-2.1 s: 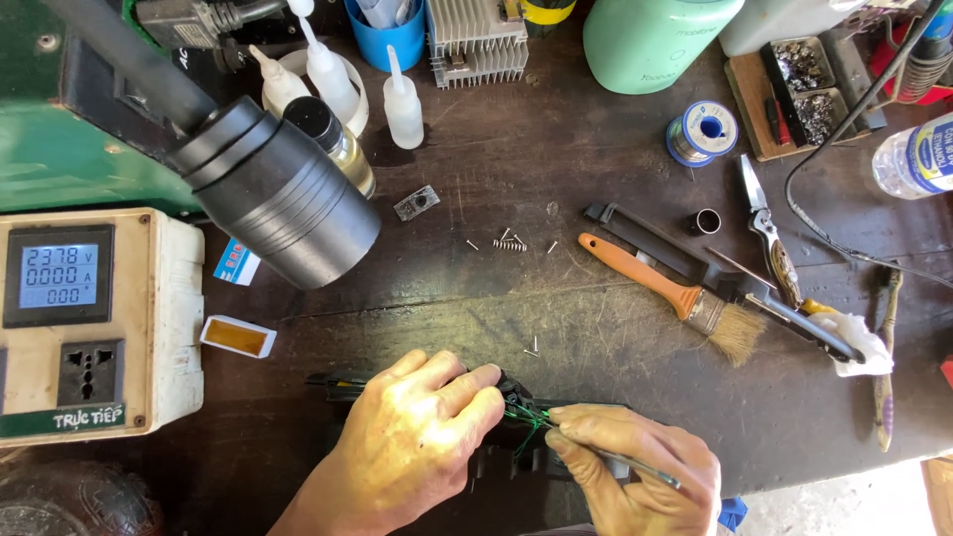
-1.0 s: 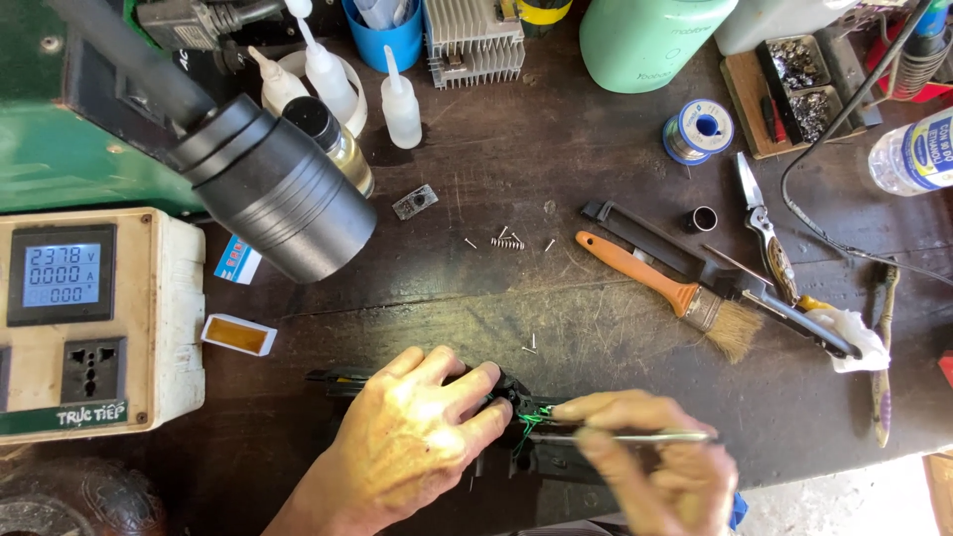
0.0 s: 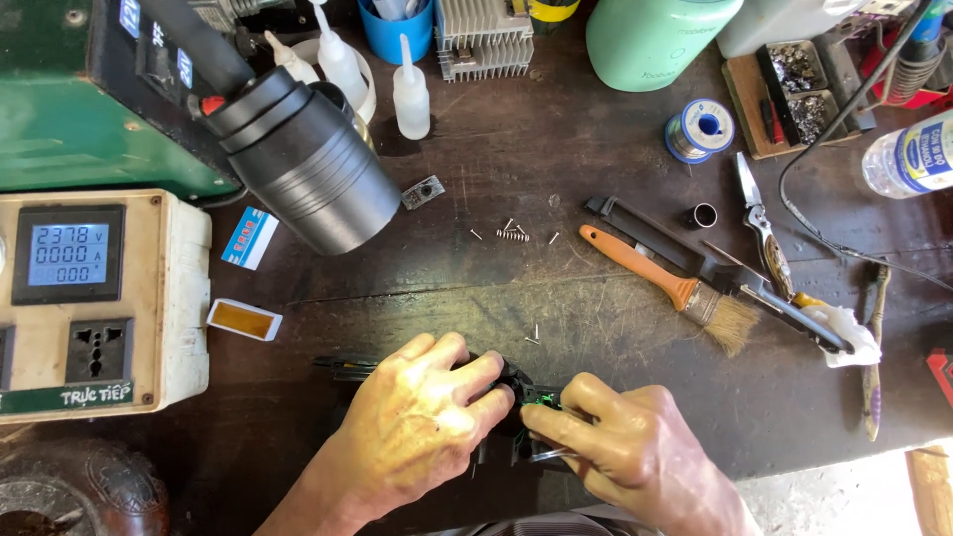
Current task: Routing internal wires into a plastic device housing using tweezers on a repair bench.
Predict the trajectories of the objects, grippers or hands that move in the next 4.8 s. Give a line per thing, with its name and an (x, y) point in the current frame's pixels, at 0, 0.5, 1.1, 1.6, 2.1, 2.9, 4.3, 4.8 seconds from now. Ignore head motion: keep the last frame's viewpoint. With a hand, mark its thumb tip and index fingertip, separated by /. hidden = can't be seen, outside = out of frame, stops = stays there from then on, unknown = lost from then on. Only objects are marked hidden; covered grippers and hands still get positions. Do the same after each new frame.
metal tweezers: (554, 453) (558, 423) (557, 425) (553, 423) (552, 416) (546, 397) stops
opened black hair straightener with green wires: (518, 402) (518, 397) (516, 396) (504, 404) (495, 405) stops
left hand: (485, 395)/(486, 402) (484, 405)/(492, 402) (494, 442)/(491, 400) (494, 446)/(487, 414) (478, 453)/(472, 407) (425, 460)/(433, 421) (438, 455)/(466, 398) (455, 455)/(466, 406)
right hand: (594, 438)/(528, 417) (537, 408)/(536, 415) (540, 411)/(533, 411) (543, 406)/(534, 419) (531, 406)/(544, 423) (534, 412)/(555, 429) (533, 414)/(552, 430) (529, 413)/(548, 424)

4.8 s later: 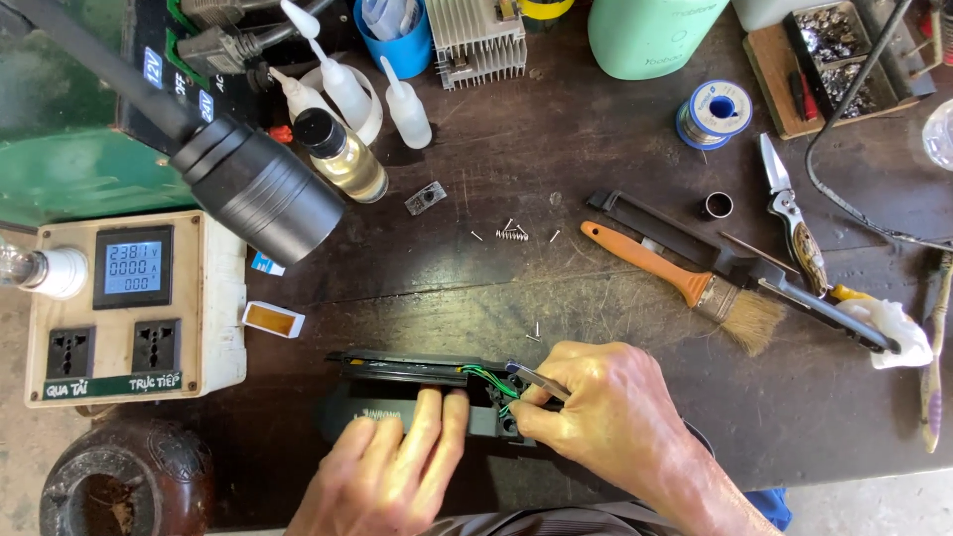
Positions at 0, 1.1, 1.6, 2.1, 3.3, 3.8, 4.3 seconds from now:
metal tweezers: (542, 383) (555, 379) (556, 402) (545, 401) (554, 406) (554, 400) (554, 385)
left hand: (442, 438)/(458, 394) (409, 397)/(420, 403) (416, 400)/(424, 403) (416, 407)/(424, 401) (418, 417)/(417, 423) (477, 444)/(457, 401) (448, 447)/(419, 402)
right hand: (529, 403)/(548, 415) (520, 392)/(529, 395) (517, 396)/(524, 390) (512, 385)/(526, 399) (514, 391)/(524, 404) (518, 385)/(528, 398) (514, 392)/(550, 402)

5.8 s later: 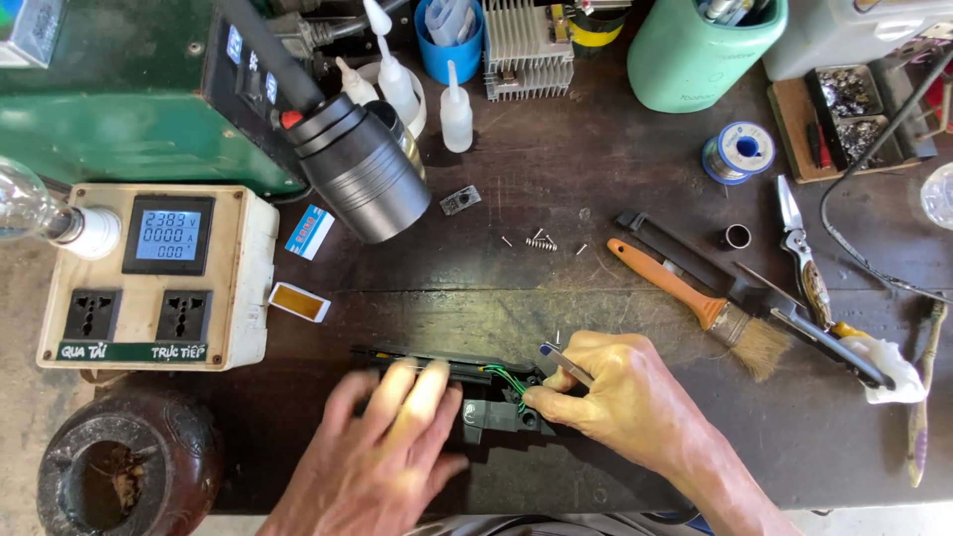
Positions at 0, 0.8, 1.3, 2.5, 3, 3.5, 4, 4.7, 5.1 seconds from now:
metal tweezers: (570, 366) (565, 364) (555, 368) (551, 367) (543, 401) (541, 417) (557, 406) (579, 391) (585, 414)
opened black hair straightener with green wires: (499, 390) (506, 388) (498, 387) (515, 395) (511, 389) (511, 393) (511, 395) (515, 396) (519, 399)
left hand: (461, 454)/(453, 388) (444, 447)/(452, 381) (442, 449)/(448, 376) (520, 458)/(515, 411) (519, 426)/(507, 356) (515, 419)/(506, 351) (458, 373)/(481, 385) (496, 418)/(522, 420) (493, 424)/(519, 421)
right hand: (540, 391)/(588, 403) (536, 392)/(588, 405) (537, 389)/(594, 398) (533, 403)/(592, 400) (531, 403)/(570, 410) (529, 402)/(570, 422) (529, 400)/(577, 423) (548, 400)/(592, 415) (560, 420)/(556, 416)

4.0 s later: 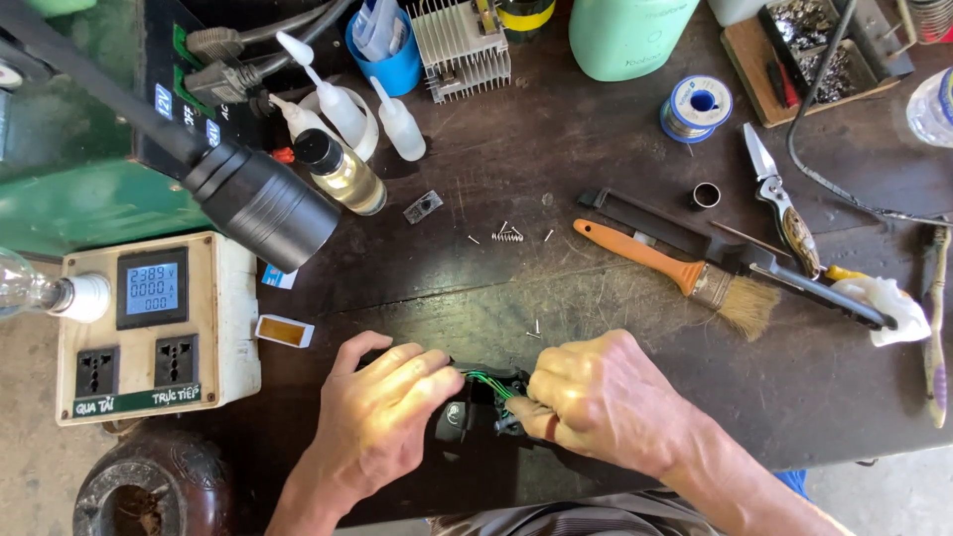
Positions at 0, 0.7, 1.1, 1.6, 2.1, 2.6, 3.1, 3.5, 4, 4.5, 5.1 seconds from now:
metal tweezers: (539, 396) (557, 378) (567, 400) (567, 405) (574, 412) (572, 408) (574, 409) (577, 410) (577, 409) (574, 408) (561, 413)
opened black hair straightener with green wires: (488, 392) (493, 392) (498, 394) (499, 392) (505, 394) stops
left hand: (429, 377)/(454, 386) (476, 416)/(500, 415) (475, 422)/(498, 416) (479, 416)/(482, 393) (476, 418)/(478, 393) (511, 466)/(496, 432) (525, 425)/(519, 437) (520, 423)/(514, 436) (518, 419)/(511, 435) (519, 413)/(510, 428) (514, 401)/(504, 414)
right hand: (510, 394)/(561, 409) (527, 391)/(574, 400) (542, 409)/(540, 405) (548, 413)/(536, 407) (552, 421)/(531, 402) (549, 411)/(531, 399) (552, 411)/(532, 402) (565, 411)/(533, 398) (568, 411)/(533, 398) (569, 409)/(535, 401) (553, 413)/(541, 402)

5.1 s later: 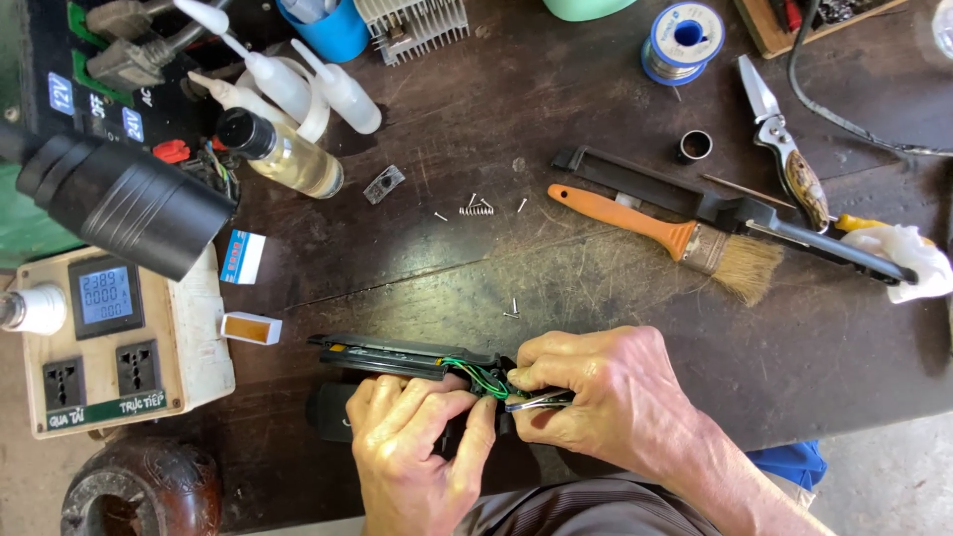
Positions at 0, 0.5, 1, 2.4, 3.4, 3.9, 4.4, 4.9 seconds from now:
metal tweezers: (542, 400) (530, 399) (535, 409) (529, 387) (519, 400) (545, 323) (678, 315) (725, 316)
opened black hair straightener with green wires: (484, 380) (471, 383) (466, 383) (461, 385) (473, 386) (474, 384) (479, 386) (491, 384)
left hand: (488, 393)/(477, 408) (469, 437)/(454, 408) (450, 413)/(440, 402) (431, 455)/(418, 397) (382, 376)/(408, 365) (374, 377)/(408, 361) (368, 388)/(411, 359) (376, 390)/(417, 362)
right hand: (534, 401)/(520, 391) (512, 386)/(520, 395) (491, 394)/(511, 390) (506, 383)/(527, 394) (503, 387)/(490, 361) (504, 337)/(498, 337) (641, 341)/(631, 306) (659, 336)/(653, 320)

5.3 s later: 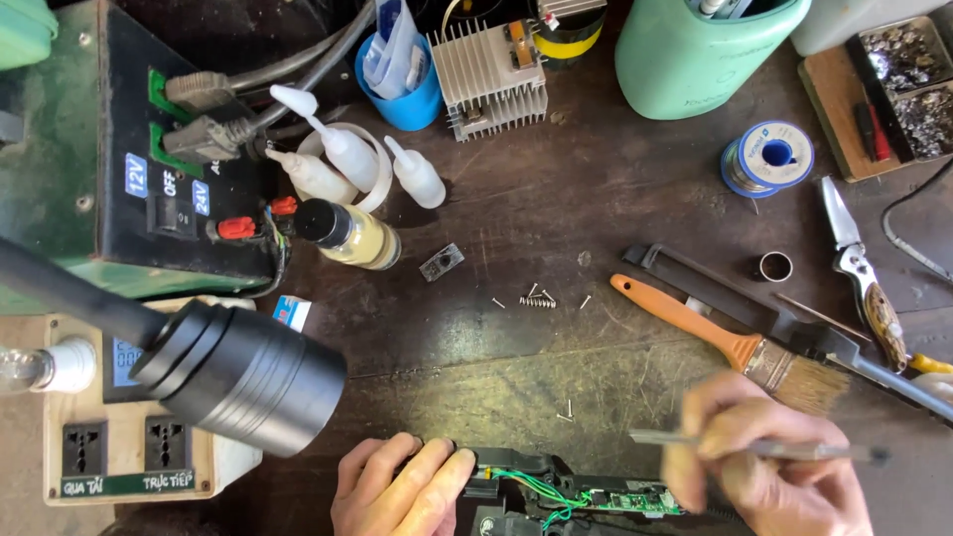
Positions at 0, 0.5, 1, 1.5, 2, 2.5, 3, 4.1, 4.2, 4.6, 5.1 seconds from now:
metal tweezers: (762, 448) (702, 458) (529, 437) (525, 429) (520, 424) (531, 434) (526, 489) (536, 449) (531, 465) (524, 427) (531, 421)
opened black hair straightener with green wires: (539, 491) (540, 495) (507, 491) (504, 491) (506, 493) (510, 495) (501, 499) (502, 494) (495, 491) (499, 486) (516, 497)
left hand: (433, 475)/(465, 456) (460, 492)/(467, 461) (464, 486)/(467, 458) (465, 493)/(467, 457) (466, 498)/(467, 458) (466, 502)/(470, 460) (470, 501)/(470, 461) (459, 486)/(461, 462) (458, 488)/(460, 462) (446, 476)/(449, 472) (450, 471)/(451, 474)
right hand: (710, 470)/(709, 459) (664, 453)/(635, 492) (522, 480)/(526, 484) (533, 476)/(542, 493) (531, 477)/(534, 485) (528, 489)/(524, 474) (518, 488)/(527, 492) (521, 472)/(528, 472) (511, 480)/(530, 483) (528, 466)/(560, 463) (526, 463)/(535, 478)

